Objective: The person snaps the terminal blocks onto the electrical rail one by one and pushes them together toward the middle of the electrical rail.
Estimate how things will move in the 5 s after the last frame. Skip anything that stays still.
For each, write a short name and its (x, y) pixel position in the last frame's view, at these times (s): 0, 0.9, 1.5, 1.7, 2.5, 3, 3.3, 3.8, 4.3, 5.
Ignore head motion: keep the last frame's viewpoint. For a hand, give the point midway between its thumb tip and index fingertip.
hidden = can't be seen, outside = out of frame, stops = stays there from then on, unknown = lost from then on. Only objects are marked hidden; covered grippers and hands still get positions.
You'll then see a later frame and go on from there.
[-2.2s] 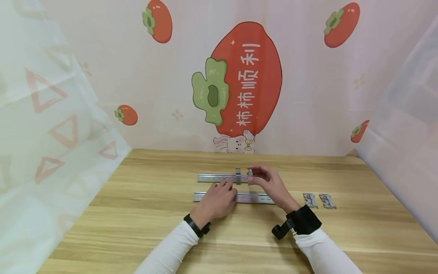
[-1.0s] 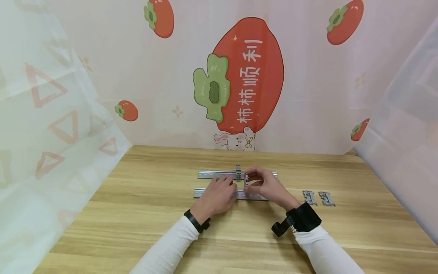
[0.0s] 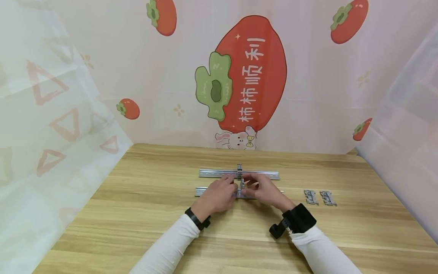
right hand: (239, 185) (237, 188) (236, 189) (236, 189) (236, 189) (236, 190) (236, 190) (272, 186) (299, 188) (304, 196)

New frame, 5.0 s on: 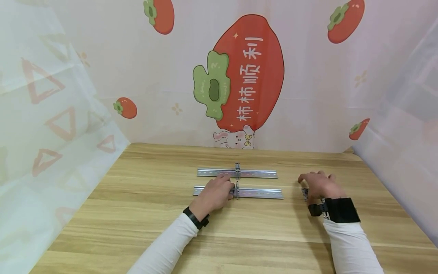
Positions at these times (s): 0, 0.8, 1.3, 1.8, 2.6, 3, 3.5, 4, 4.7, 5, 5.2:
gray terminal block: (306, 194) (304, 188) (299, 181) (288, 177) (267, 172) (255, 176) (251, 176) (246, 179) (242, 186) stops
right hand: (301, 195) (302, 192) (296, 186) (284, 179) (263, 173) (252, 174) (248, 174) (244, 177) (238, 184) stops

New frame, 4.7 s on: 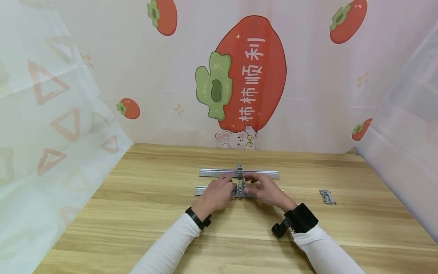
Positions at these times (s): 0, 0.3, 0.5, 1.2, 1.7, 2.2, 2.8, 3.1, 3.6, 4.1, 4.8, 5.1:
right hand: (240, 184) (239, 185) (238, 185) (238, 188) (238, 188) (239, 190) (238, 189) (238, 189) (243, 186) (285, 181) (317, 191) (318, 192)

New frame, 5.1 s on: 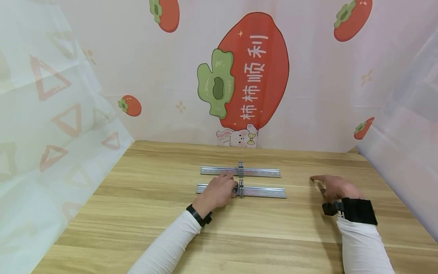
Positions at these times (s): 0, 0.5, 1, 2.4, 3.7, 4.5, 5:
gray terminal block: (324, 193) (325, 189) (325, 187) (321, 186) (268, 172) (247, 180) (245, 183)
right hand: (319, 191) (320, 192) (321, 191) (318, 189) (264, 172) (245, 177) (242, 180)

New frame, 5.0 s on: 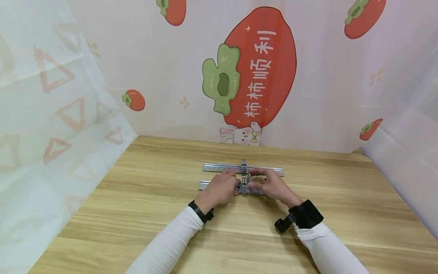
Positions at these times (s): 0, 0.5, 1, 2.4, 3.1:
right hand: (245, 178) (243, 180) (241, 182) (243, 187) (242, 186)

